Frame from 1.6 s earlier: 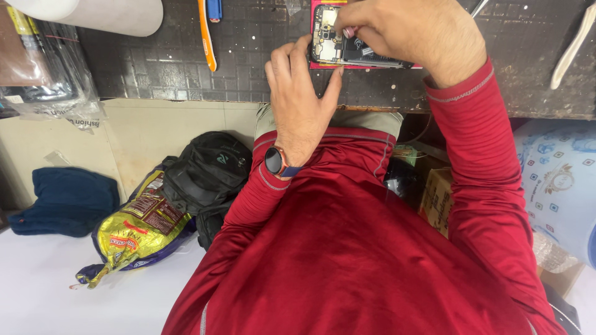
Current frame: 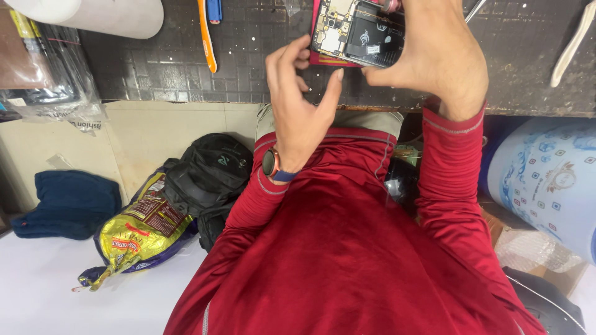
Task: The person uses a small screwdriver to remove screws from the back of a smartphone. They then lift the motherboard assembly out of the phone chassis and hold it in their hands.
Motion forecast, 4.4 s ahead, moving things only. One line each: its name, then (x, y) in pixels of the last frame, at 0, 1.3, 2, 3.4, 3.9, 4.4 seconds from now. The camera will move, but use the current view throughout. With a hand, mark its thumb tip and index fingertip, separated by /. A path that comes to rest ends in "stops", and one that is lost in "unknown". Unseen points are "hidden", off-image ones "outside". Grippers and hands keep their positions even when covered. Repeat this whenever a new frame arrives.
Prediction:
opened black smartphone chassis: (365, 35) (336, 87) (343, 95) (332, 89) stops
phone motherboard: (333, 27) (332, 49) (338, 58) (330, 52) (329, 52) (333, 49)
left hand: (334, 78)/(302, 43) (293, 63)/(350, 55) (303, 65)/(366, 70) (291, 62)/(357, 44) (289, 61)/(354, 42) (291, 56)/(360, 41)

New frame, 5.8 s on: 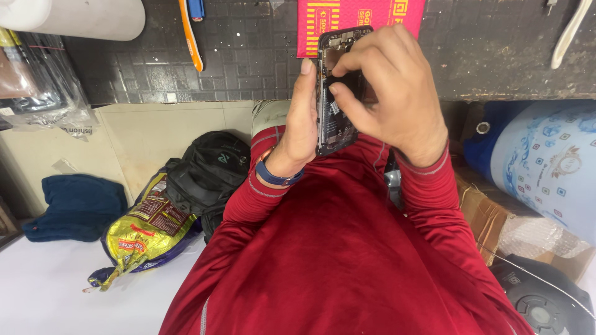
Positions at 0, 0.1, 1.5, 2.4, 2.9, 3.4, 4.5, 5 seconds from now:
opened black smartphone chassis: (339, 91) (339, 91) (338, 92) (335, 90) (340, 95) (339, 92) (335, 71) (334, 67)
phone motherboard: (335, 52) (334, 53) (340, 54) (336, 52) (342, 58) (343, 54) (348, 48) (352, 49)
left hand: (303, 64)/(346, 52) (304, 63)/(347, 57) (324, 87)/(359, 81) (323, 90)/(357, 79) (329, 97)/(361, 83) (331, 91)/(365, 71) (337, 96)/(320, 34) (334, 90)/(312, 22)
right hand: (340, 88)/(350, 73) (339, 88)/(351, 71) (366, 81)/(371, 72) (358, 79)/(365, 69) (369, 76)/(380, 70) (374, 68)/(393, 44) (332, 82)/(369, 36) (335, 69)/(373, 25)

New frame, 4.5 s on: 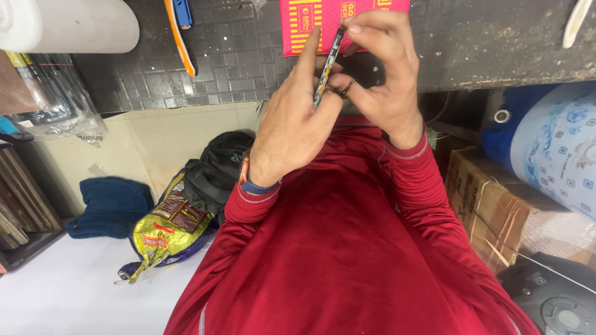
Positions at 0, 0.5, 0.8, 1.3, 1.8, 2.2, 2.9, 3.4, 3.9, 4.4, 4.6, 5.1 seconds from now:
opened black smartphone chassis: (328, 67) (325, 63) (319, 62) (315, 61) (311, 62) (313, 63) (310, 70) (319, 71) (323, 71) (321, 74) stops
phone motherboard: (338, 43) (343, 44) (342, 45) (348, 48) (371, 49) (378, 45) (400, 54) (392, 68) (384, 78) (378, 79) (376, 79) (372, 80)
left hand: (331, 92)/(311, 30) (326, 87)/(302, 19) (322, 81)/(302, 19) (315, 85)/(306, 23) (308, 83)/(309, 25) (307, 84)/(312, 26) (295, 55)/(311, 18) (292, 39)/(323, 17) (343, 75)/(339, 38) (342, 76)/(338, 51) (341, 76)/(336, 50) (341, 78)/(344, 51)
right hand: (325, 78)/(357, 29) (328, 65)/(362, 17) (324, 70)/(364, 23) (337, 67)/(375, 28) (355, 76)/(406, 22) (363, 70)/(415, 17) (392, 80)/(441, 23) (383, 95)/(432, 44) (375, 106)/(422, 59) (371, 105)/(414, 60) (370, 103)/(411, 59) (367, 102)/(405, 59)

